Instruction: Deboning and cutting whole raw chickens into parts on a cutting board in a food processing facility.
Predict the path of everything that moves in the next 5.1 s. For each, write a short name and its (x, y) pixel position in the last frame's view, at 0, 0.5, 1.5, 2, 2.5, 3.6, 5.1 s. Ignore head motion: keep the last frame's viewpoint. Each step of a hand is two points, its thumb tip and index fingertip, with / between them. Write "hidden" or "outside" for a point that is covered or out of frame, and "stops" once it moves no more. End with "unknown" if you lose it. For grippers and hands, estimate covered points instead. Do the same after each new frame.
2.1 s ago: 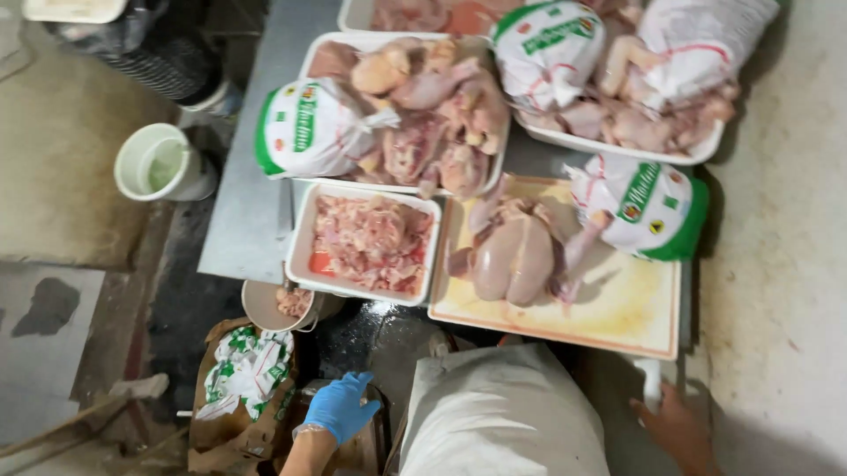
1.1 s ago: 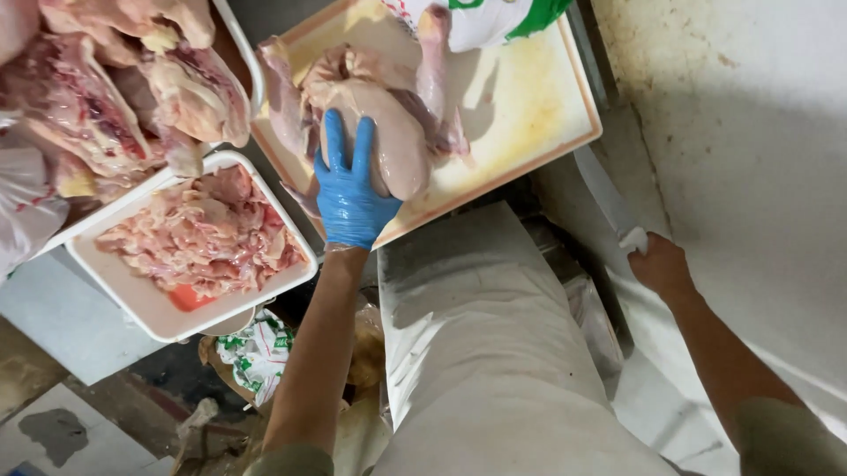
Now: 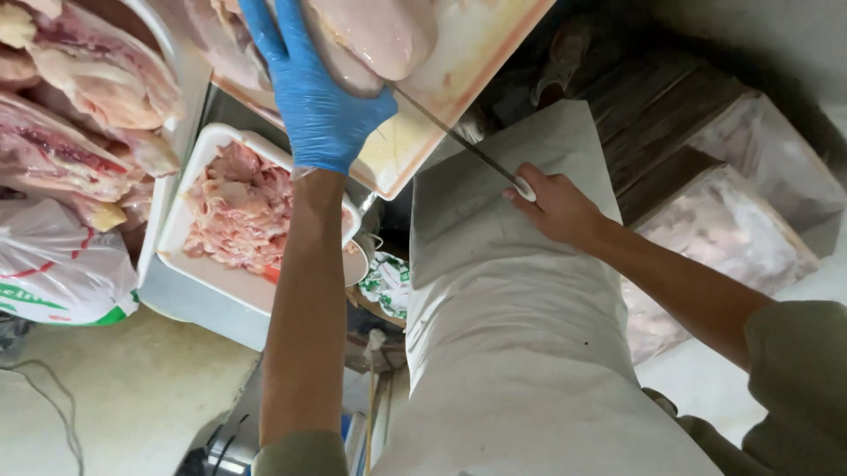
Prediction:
white-handled butcher knife: (476, 153) (467, 156) (492, 149) (496, 136) (481, 125) (419, 152) (282, 222)
whole raw chicken: (351, 29) (354, 43) (362, 47) (370, 47) (370, 40) (336, 15) (317, 40)
left hand: (388, 82)/outside (391, 78)/outside (389, 92)/(299, 4) (382, 88)/(309, 18) (387, 72)/(324, 36) (358, 63)/outside (360, 110)/(365, 126)
right hand: (508, 193)/(521, 192) (494, 192)/(501, 186) (524, 195)/(536, 190) (528, 184)/(543, 181) (510, 175)/(521, 172) (454, 224)/(479, 222) (231, 193)/(277, 186)

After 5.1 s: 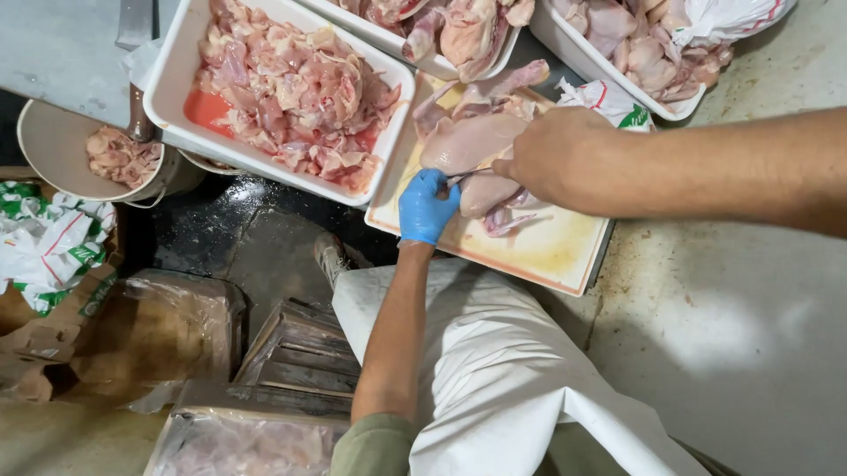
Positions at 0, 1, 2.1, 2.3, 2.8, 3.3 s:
white-handled butcher knife: (479, 172) (556, 210) (480, 240) (477, 255) (516, 296) (550, 318)
left hand: (454, 186)/(445, 191) (441, 196)/(442, 187) (450, 198)/(452, 189) (449, 198)/(451, 194) (431, 221)/(442, 208) (450, 214)/(449, 206)
right hand: (549, 163)/(498, 167) (581, 208)/(553, 196) (490, 307)/(482, 262) (489, 305)/(480, 261) (558, 357)/(531, 308) (577, 370)/(561, 326)

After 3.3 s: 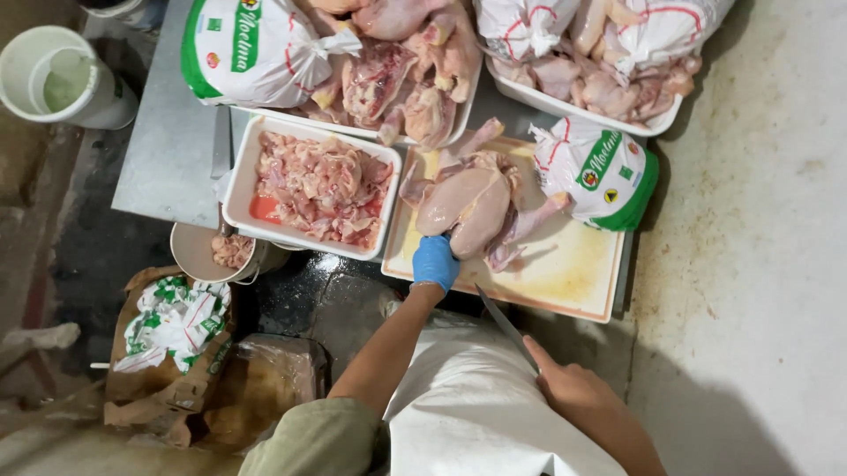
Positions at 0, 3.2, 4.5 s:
white-handled butcher knife: (510, 331) hidden (506, 245)
whole raw chicken: (470, 201) (491, 193) (503, 214)
left hand: (451, 254)/(452, 248) (485, 232)/(465, 195) (509, 249)/(477, 205)

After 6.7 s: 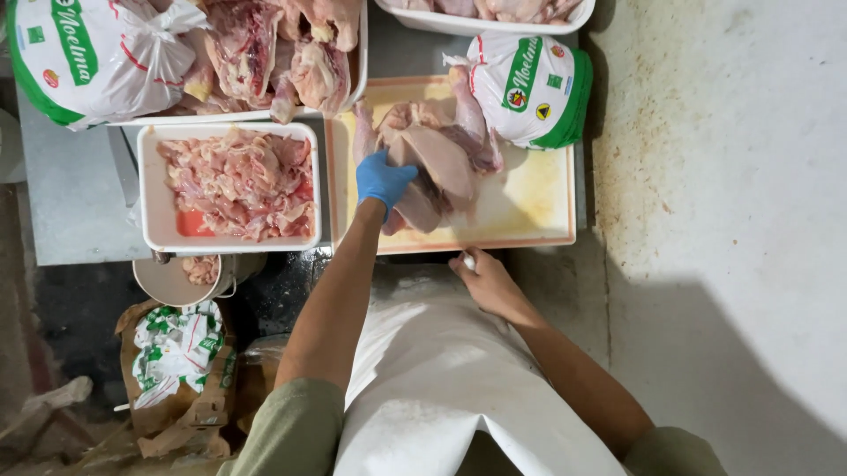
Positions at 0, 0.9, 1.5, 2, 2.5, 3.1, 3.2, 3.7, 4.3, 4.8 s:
white-handled butcher knife: (463, 251) (468, 221) (500, 238) (489, 218) (493, 215) (467, 203) (461, 195) (473, 162) (452, 209) (468, 215)
left hand: (419, 171)/(393, 152) (418, 181)/(384, 156) (418, 179)/(397, 170) (415, 181)/(395, 173) (414, 186)/(397, 176) (414, 191)/(398, 180) (415, 193)/(400, 182) (410, 191)/(397, 179) (412, 200)/(400, 185) (401, 217)/(391, 197)
right hand: (455, 260)/(456, 265) (492, 256)/(481, 219) (509, 270)/(506, 236) (494, 232)/(484, 245) (479, 221)/(476, 229) (458, 217)/(457, 227) (455, 217)/(455, 227) (511, 224)/(497, 182) (490, 242)/(487, 231) (504, 251)/(503, 232)

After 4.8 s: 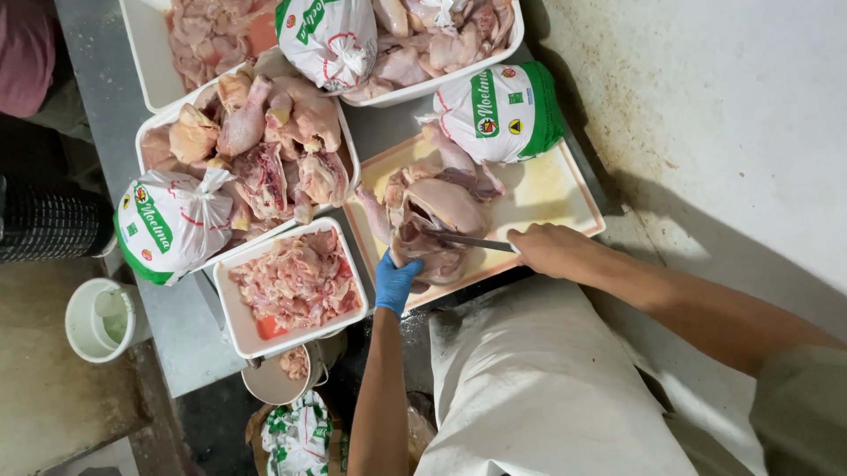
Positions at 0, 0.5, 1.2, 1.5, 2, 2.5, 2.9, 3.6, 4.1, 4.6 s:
white-handled butcher knife: (476, 242) (501, 279) (479, 299) (474, 297) (474, 302) (469, 301) (490, 298) (507, 283) (490, 286) (446, 279)
left hand: (424, 264)/(410, 250) (428, 273)/(414, 264) (438, 282)/(416, 267) (439, 282)/(419, 265) (434, 283)/(417, 266) (426, 286)/(415, 270) (424, 276)/(385, 246) (394, 257)/(397, 255) (387, 262)/(384, 257) (390, 265)/(388, 260)
right hand: (521, 263)/(515, 245) (521, 290)/(526, 285) (492, 309)/(519, 328) (481, 305)/(506, 323) (480, 302)/(502, 326) (475, 295)/(491, 325) (505, 295)/(524, 324) (517, 293)/(534, 322) (515, 301)/(526, 315) (460, 297)/(467, 298)

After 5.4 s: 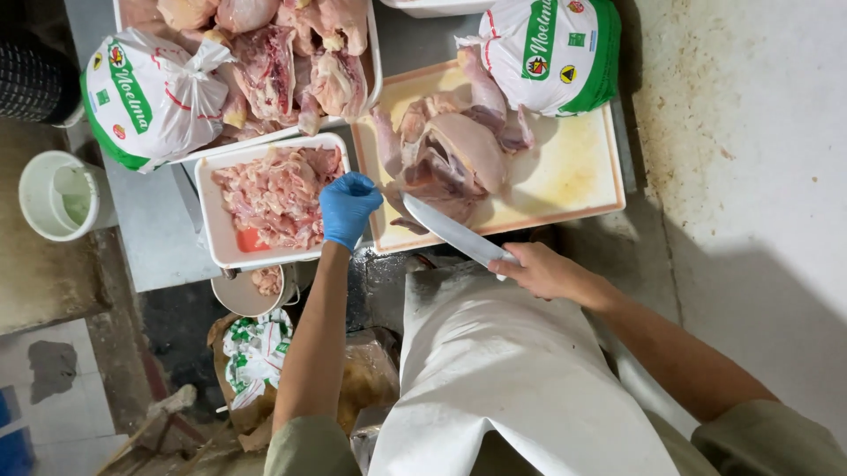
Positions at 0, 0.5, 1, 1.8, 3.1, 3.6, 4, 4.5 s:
white-handled butcher knife: (466, 242) (432, 233) (466, 245) (483, 230) (500, 221) (490, 212) (471, 208) (494, 225)
left hand: (381, 194)/(373, 185) (352, 282)/(349, 276) (204, 341)/(195, 332) (421, 198)/(419, 194) (451, 227)/(422, 192) (450, 232)/(417, 199) (441, 243)/(417, 211) (424, 255)/(414, 227)
right hand: (491, 264)/(508, 275) (459, 257)/(470, 268) (496, 272)/(511, 285) (495, 267)/(493, 253) (537, 251)/(555, 243) (522, 233)/(538, 230) (502, 226)/(517, 221) (528, 246)/(546, 239)

